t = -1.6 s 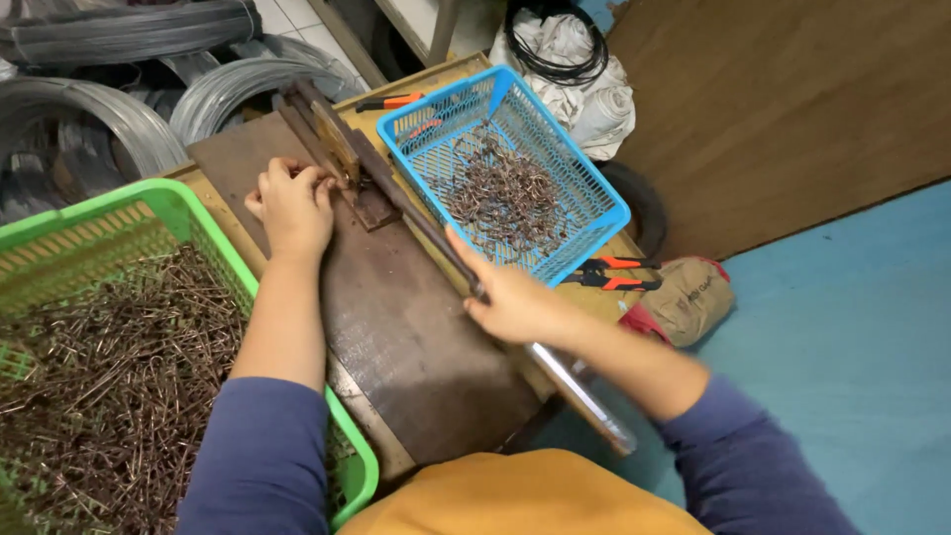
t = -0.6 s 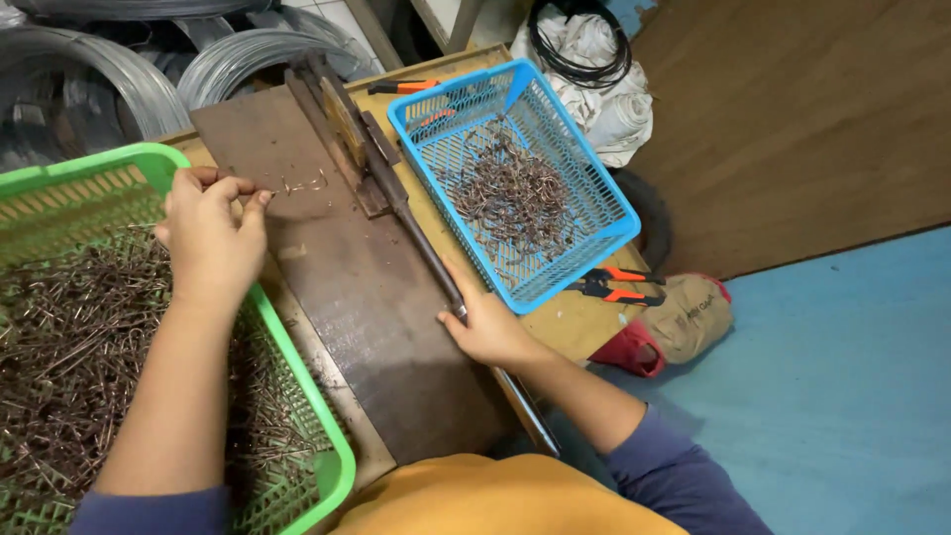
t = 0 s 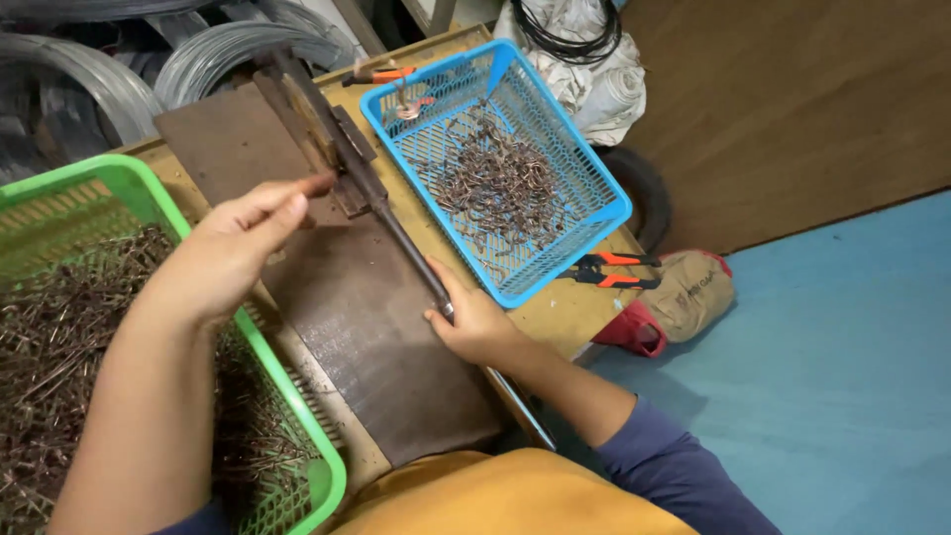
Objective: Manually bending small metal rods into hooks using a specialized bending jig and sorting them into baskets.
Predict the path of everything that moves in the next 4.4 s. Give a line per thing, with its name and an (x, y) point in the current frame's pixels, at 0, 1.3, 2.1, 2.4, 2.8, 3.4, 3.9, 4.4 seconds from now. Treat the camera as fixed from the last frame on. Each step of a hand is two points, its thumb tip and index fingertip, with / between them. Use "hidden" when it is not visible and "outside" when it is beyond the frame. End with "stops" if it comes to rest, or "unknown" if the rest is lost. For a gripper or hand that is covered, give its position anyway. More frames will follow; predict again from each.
small copper wire hook: (327, 181) (425, 225) hidden hidden hidden hidden hidden hidden
left hand: (306, 200)/(331, 178) (275, 267)/(228, 233) (195, 373)/(172, 348) (184, 365)/(184, 345) (175, 379)/(187, 346) (159, 380)/(120, 362) (168, 357)/(149, 357) (79, 308)/(65, 307)
right hand: (429, 313)/(429, 256) (428, 256)/(422, 249) (420, 240)/(411, 246) (414, 234)/(404, 245) (418, 237)/(414, 241) (471, 180)/(459, 126) (431, 320)/(428, 255) (439, 314)/(435, 247)

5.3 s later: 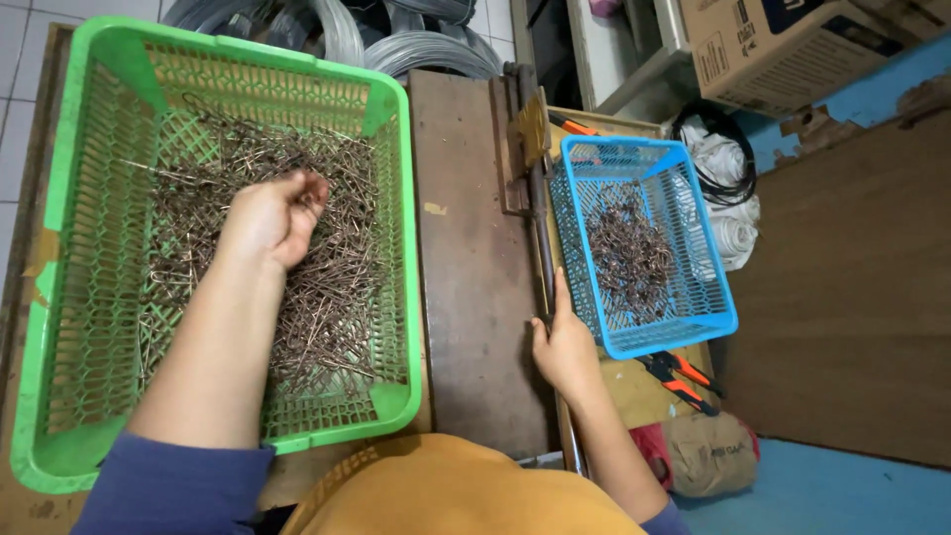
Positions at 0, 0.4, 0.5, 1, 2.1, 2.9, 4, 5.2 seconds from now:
long steel lever of the bending jig: (544, 256) (542, 259) (543, 261) (557, 260) (561, 247) (563, 253) (548, 254) (542, 276)
small copper wire hook: hidden hidden hidden (443, 172) (516, 167) (517, 169) (556, 162) (556, 162)
left hand: (294, 174)/(295, 167) (319, 174)/(318, 172) (328, 184)/(328, 180) (419, 181)/(419, 173) (506, 162)/(497, 161) (496, 168)/(494, 163) (613, 299)/(615, 265) (597, 302)/(611, 272)
right hand: (534, 324)/(559, 269) (528, 340)/(556, 277) (527, 343)/(556, 278) (554, 344)/(572, 276) (570, 338)/(578, 275) (567, 338)/(576, 273) (547, 338)/(568, 301) (544, 341)/(557, 326)

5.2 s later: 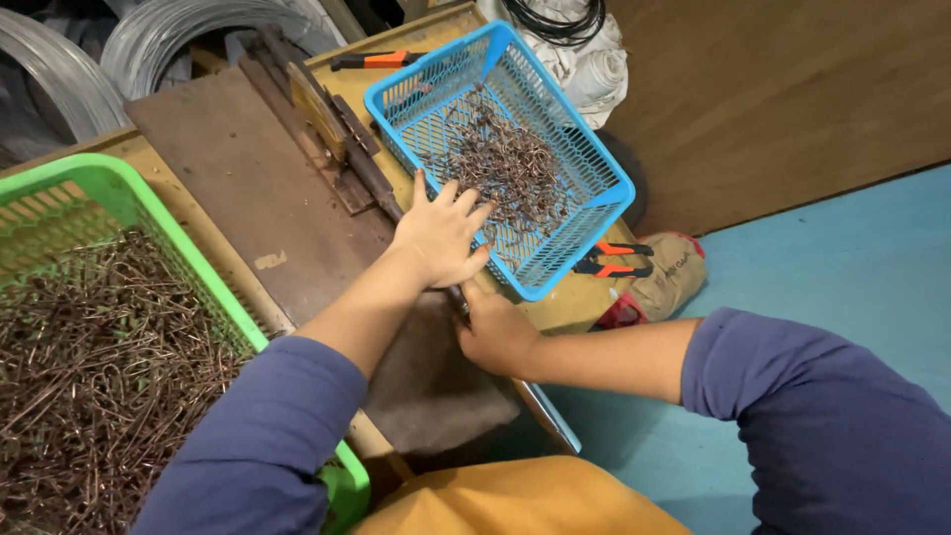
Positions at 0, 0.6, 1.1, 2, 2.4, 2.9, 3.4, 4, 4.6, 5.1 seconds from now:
long steel lever of the bending jig: (422, 250) (417, 249) (412, 253) (421, 240) (412, 245) (436, 229) (420, 245) (420, 251) (416, 249) (411, 242)
small copper wire hook: (337, 168) (337, 168) (337, 168) (321, 162) (324, 160) (330, 174) (309, 208) (357, 289) hidden hidden
left hand: (486, 250)/(487, 207) (485, 247)/(489, 205) (488, 254)/(487, 206) (302, 162)/(290, 162) (304, 161)/(293, 160) (313, 174)/(305, 171) (277, 207)/(276, 201) (332, 265)/(332, 284) (298, 288)/(182, 218) (205, 339)/(82, 330)
right hand: (455, 321)/(461, 295) (448, 313)/(456, 294) (447, 320)/(455, 301) (456, 325)/(437, 251) (448, 325)/(432, 258) (471, 310)/(446, 233) (455, 325)/(440, 249) (452, 319)/(439, 258) stops

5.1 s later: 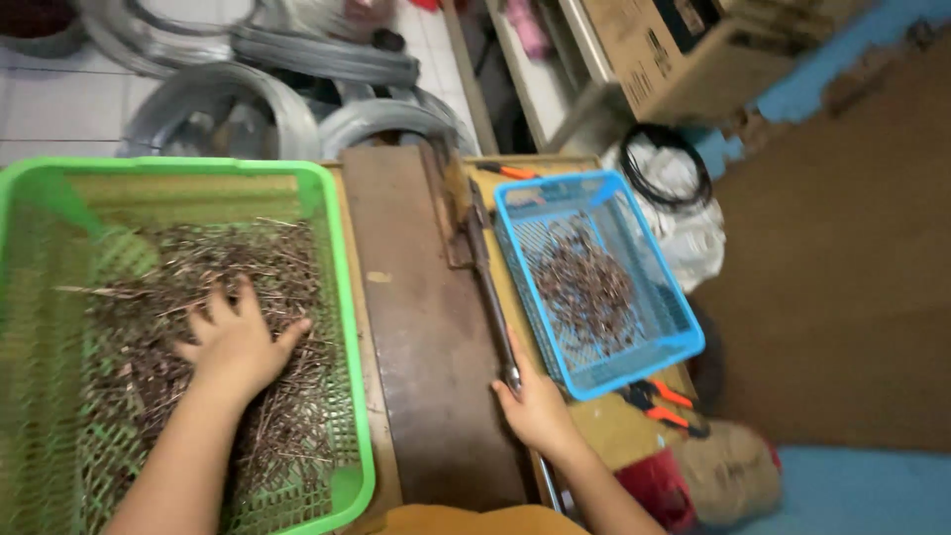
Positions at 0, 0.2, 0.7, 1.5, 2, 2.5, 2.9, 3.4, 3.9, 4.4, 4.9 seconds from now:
long steel lever of the bending jig: (493, 309) (499, 312) (501, 309) (501, 306) (500, 307) (500, 308) (500, 309) (498, 307) (502, 312) (508, 302) (510, 299)
small copper wire hook: hidden hidden hidden hidden hidden hidden hidden (256, 291) (400, 246) (438, 221) (432, 220)
left hand: (312, 317)/(241, 277) (300, 312)/(267, 279) (283, 326)/(285, 328) (245, 295)/(257, 274) (229, 290)/(240, 270) (249, 303)/(253, 295) (254, 325)/(253, 310) (253, 295)/(251, 287) (377, 268)/(377, 252) (422, 235)/(421, 226) (419, 233)/(418, 224)
right hand: (498, 385)/(511, 325) (500, 382)/(513, 322) (502, 375)/(516, 318) (501, 373)/(515, 317) (501, 373)/(515, 317) (500, 374)/(514, 318) (500, 376)/(516, 319) (500, 378)/(514, 322) (498, 386)/(513, 318) (513, 387)/(525, 321) (523, 385)/(528, 320)

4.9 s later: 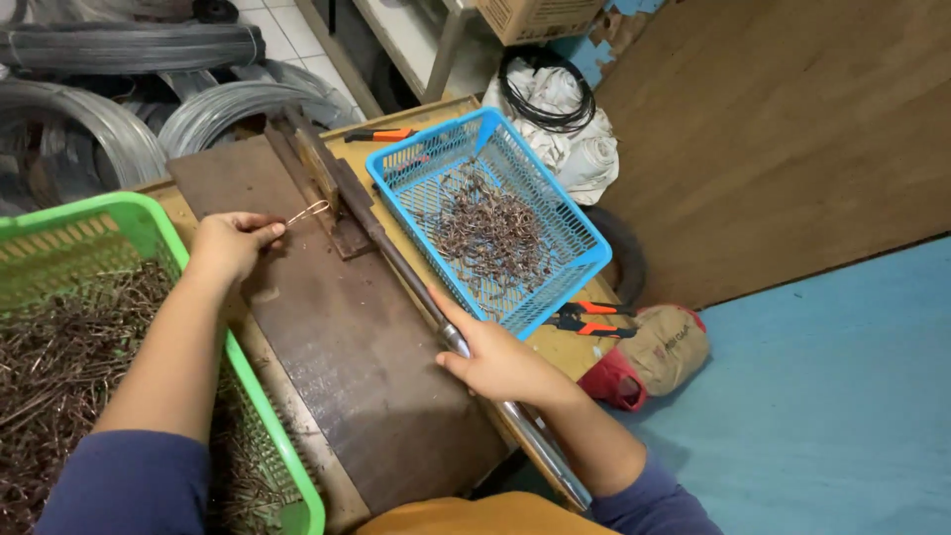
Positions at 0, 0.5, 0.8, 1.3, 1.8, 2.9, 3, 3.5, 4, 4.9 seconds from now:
small copper wire hook: (306, 213) (320, 203) (338, 197) (339, 202) (340, 199) (337, 207) stops
left hand: (293, 233)/(290, 223) (307, 216)/(301, 207) (318, 209)/(312, 199) (318, 211)/(312, 200) (319, 210)/(312, 200) (491, 296)/(479, 246) (490, 296)/(481, 248) (489, 291)/(484, 248) (489, 291)/(490, 243) (317, 219)/(275, 196)
right hand: (446, 357)/(434, 291) (445, 351)/(430, 283) (431, 367)/(422, 293) (422, 370)/(414, 298) (426, 369)/(415, 301) (409, 367)/(429, 327) (414, 357)/(430, 331) (428, 349)/(435, 333) (420, 338)/(431, 334) (421, 361)/(432, 291)

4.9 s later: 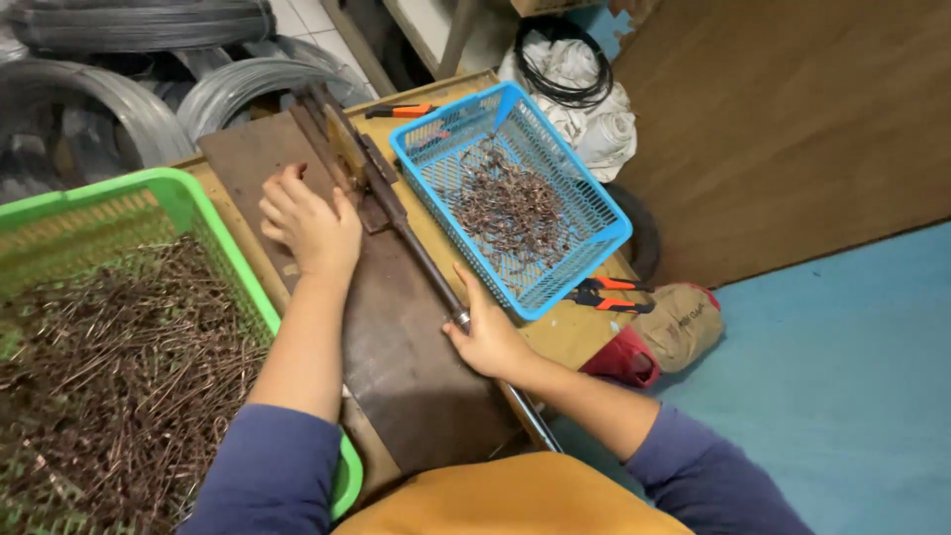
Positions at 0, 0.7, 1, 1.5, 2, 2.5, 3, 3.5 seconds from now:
long steel lever of the bending jig: (425, 263) (429, 256) (435, 225) (430, 252) (424, 268) stops
small copper wire hook: (358, 186) (352, 187) (357, 193) (349, 214) (318, 221) (338, 232) (390, 261) hidden
left hand: (342, 192)/(301, 168) (341, 186)/(336, 185) (345, 197)/(341, 193) (326, 217)/(319, 211) (301, 229)/(282, 226) (323, 245)/(315, 239) (378, 250)/(376, 254) (328, 243)/(289, 179)
right hand: (446, 330)/(456, 262) (454, 333)/(448, 266) (471, 306)/(453, 231) (457, 327)/(450, 258) (442, 332)/(439, 273) stops

